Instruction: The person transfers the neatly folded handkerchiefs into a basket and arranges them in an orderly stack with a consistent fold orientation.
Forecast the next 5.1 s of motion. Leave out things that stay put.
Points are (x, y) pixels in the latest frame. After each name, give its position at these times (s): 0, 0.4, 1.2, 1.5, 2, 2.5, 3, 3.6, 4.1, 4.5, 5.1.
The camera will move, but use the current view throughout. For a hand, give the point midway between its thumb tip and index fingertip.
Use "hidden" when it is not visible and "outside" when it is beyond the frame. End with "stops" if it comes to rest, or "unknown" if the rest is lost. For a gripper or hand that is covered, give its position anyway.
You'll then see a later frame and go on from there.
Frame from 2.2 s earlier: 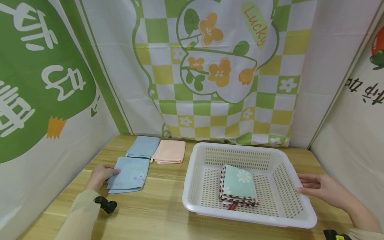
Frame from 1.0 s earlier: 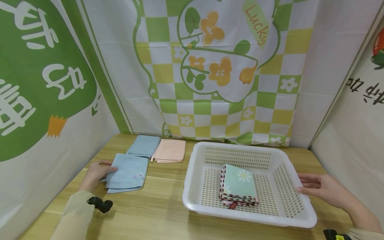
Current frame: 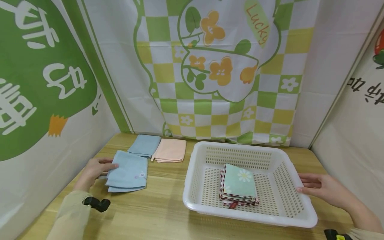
folded light blue handkerchief with small emblem: (128, 171) (129, 170) (130, 169) (130, 169) (131, 167) (131, 166) (131, 165) (132, 165) (135, 163) (137, 162) (139, 158)
left hand: (114, 162) (115, 161) (117, 158) (117, 157) (119, 155) (119, 154) (119, 154) (120, 153) (122, 151) (123, 150) (127, 147)

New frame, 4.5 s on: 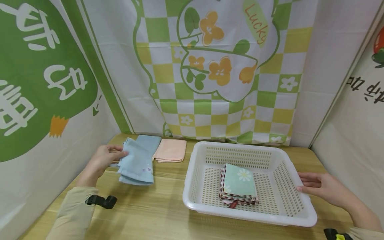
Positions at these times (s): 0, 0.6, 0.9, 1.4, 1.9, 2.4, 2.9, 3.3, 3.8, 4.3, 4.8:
folded light blue handkerchief with small emblem: (137, 162) (140, 158) (143, 156) (147, 153) (151, 148) (156, 146) (161, 145) (165, 145) (172, 145) (178, 145) (185, 147)
left hand: (124, 150) (128, 147) (130, 145) (134, 141) (138, 136) (142, 134) (146, 132) (150, 133) (156, 133) (164, 132) (171, 134)

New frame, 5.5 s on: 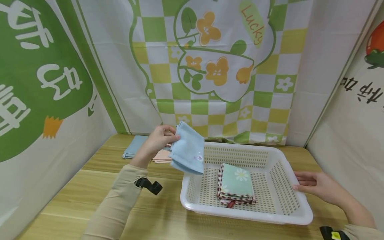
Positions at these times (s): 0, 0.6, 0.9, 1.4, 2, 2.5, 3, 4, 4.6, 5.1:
folded light blue handkerchief with small emblem: (188, 149) (194, 149) (198, 149) (203, 150) (209, 150) (213, 152) (218, 155) (226, 159) (231, 161) (236, 163)
left hand: (175, 135) (181, 135) (184, 135) (190, 136) (196, 136) (200, 138) (205, 140) (214, 145) (217, 147) (221, 148)

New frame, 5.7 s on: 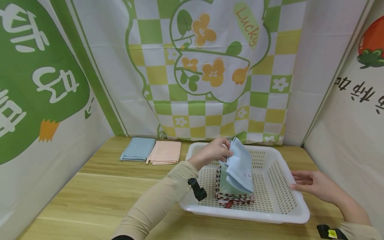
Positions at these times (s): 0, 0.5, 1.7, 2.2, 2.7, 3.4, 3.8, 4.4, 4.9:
folded light blue handkerchief with small emblem: (239, 166) (243, 169) (237, 175) (236, 176) (235, 177) (234, 178) stops
left hand: (225, 151) (229, 154) (222, 162) (218, 163) (216, 164) (214, 165) (213, 164) (211, 165) (210, 163)

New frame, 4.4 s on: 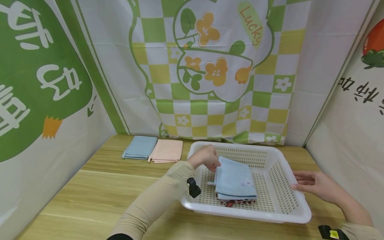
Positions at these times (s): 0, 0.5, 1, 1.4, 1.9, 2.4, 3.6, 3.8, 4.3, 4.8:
left hand: (213, 164) (212, 162) (211, 159) (209, 157) (207, 153) (203, 150) (188, 146) (186, 146) (181, 146) (178, 146)

